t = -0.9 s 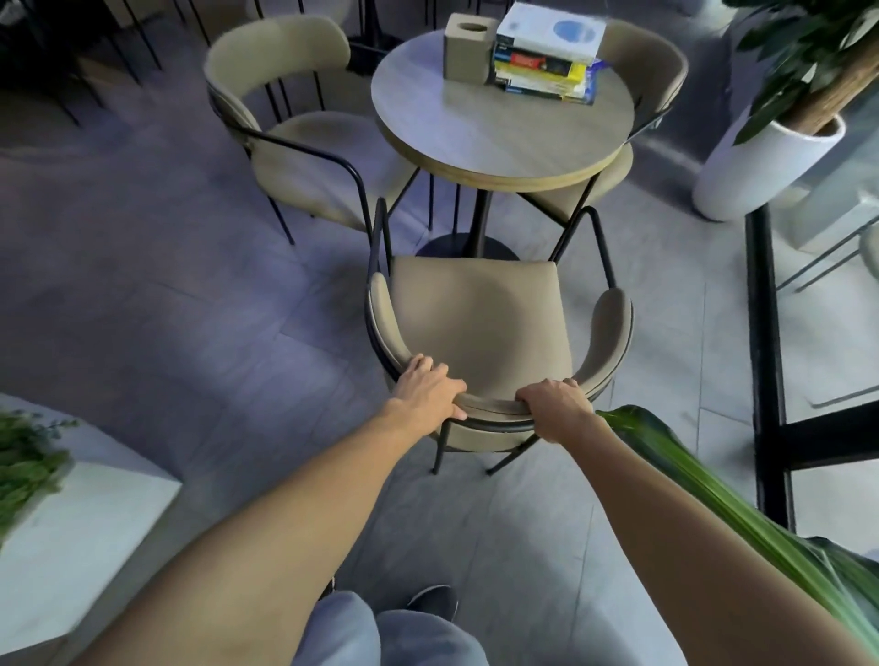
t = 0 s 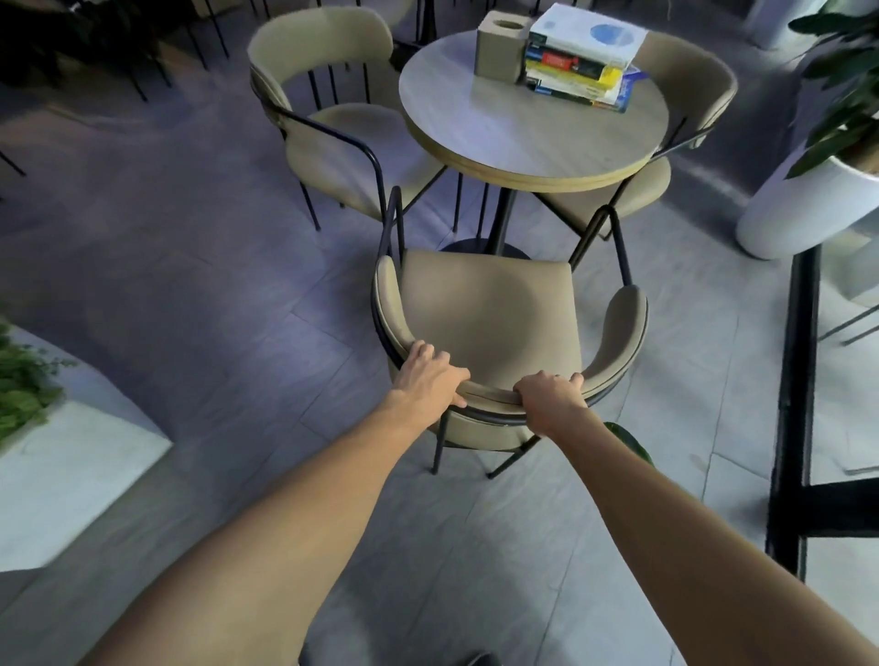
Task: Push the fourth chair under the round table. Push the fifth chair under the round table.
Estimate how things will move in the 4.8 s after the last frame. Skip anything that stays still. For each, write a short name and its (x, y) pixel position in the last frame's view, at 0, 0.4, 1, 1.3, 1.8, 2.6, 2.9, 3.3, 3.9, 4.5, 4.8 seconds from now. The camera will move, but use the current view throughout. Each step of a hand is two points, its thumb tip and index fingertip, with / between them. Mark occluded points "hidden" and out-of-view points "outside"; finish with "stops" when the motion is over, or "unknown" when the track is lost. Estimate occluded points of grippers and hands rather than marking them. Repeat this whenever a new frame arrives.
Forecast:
beige padded chair with black metal arms: (497, 330) (506, 342) (514, 351) (517, 357) (517, 361) (583, 326) stops
left hand: (464, 397)/(455, 380) (489, 422)/(479, 401) (508, 439)/(496, 416) (516, 449)/(503, 425) (518, 454)/(503, 429) (591, 242)/(561, 238) (626, 144)/(596, 147) (729, 70)/(698, 76) outside outside outside
right hand: (546, 403)/(525, 402) (574, 421)/(551, 421) (595, 432)/(570, 433) (604, 443)/(580, 442) (608, 448)/(581, 446) (622, 276)/(614, 245) (651, 167)/(635, 151) (752, 103)/(732, 94) (825, 11)/(797, 6) outside outside

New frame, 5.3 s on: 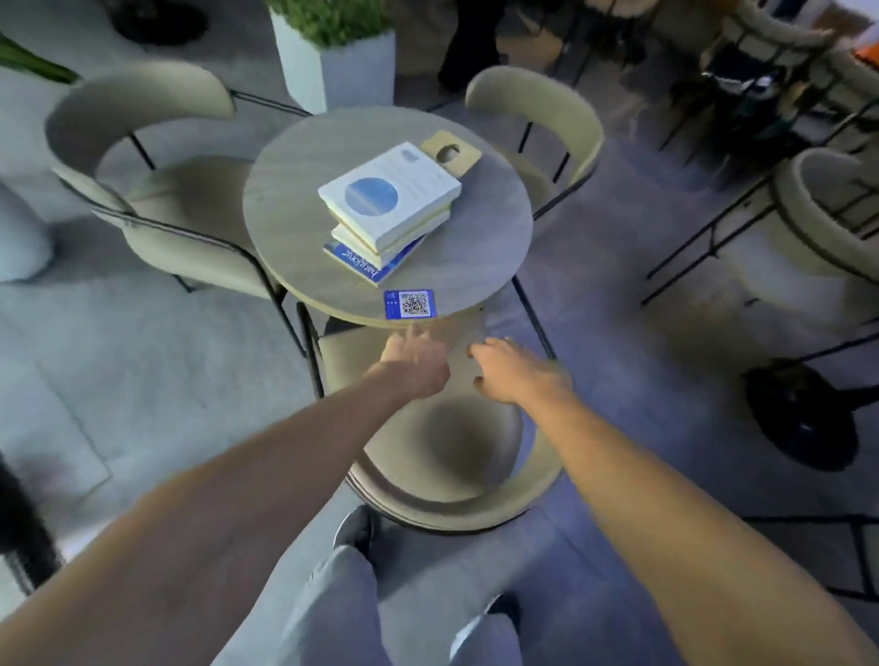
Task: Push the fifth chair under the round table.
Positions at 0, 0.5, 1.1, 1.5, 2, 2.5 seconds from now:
beige padded chair with black metal arms: (446, 433) (446, 433) (449, 427) (456, 447) (460, 459) (462, 460)
left hand: (439, 361)/(438, 349) (470, 470)/(457, 459) (480, 535)/(468, 521) (489, 565)/(477, 553) (496, 584)/(481, 569) (497, 587)/(481, 574)
right hand: (478, 380)/(476, 356) (512, 484)/(496, 458) (527, 521)/(519, 510) (540, 550)/(534, 541) (548, 566)/(538, 555) (549, 569)/(539, 559)

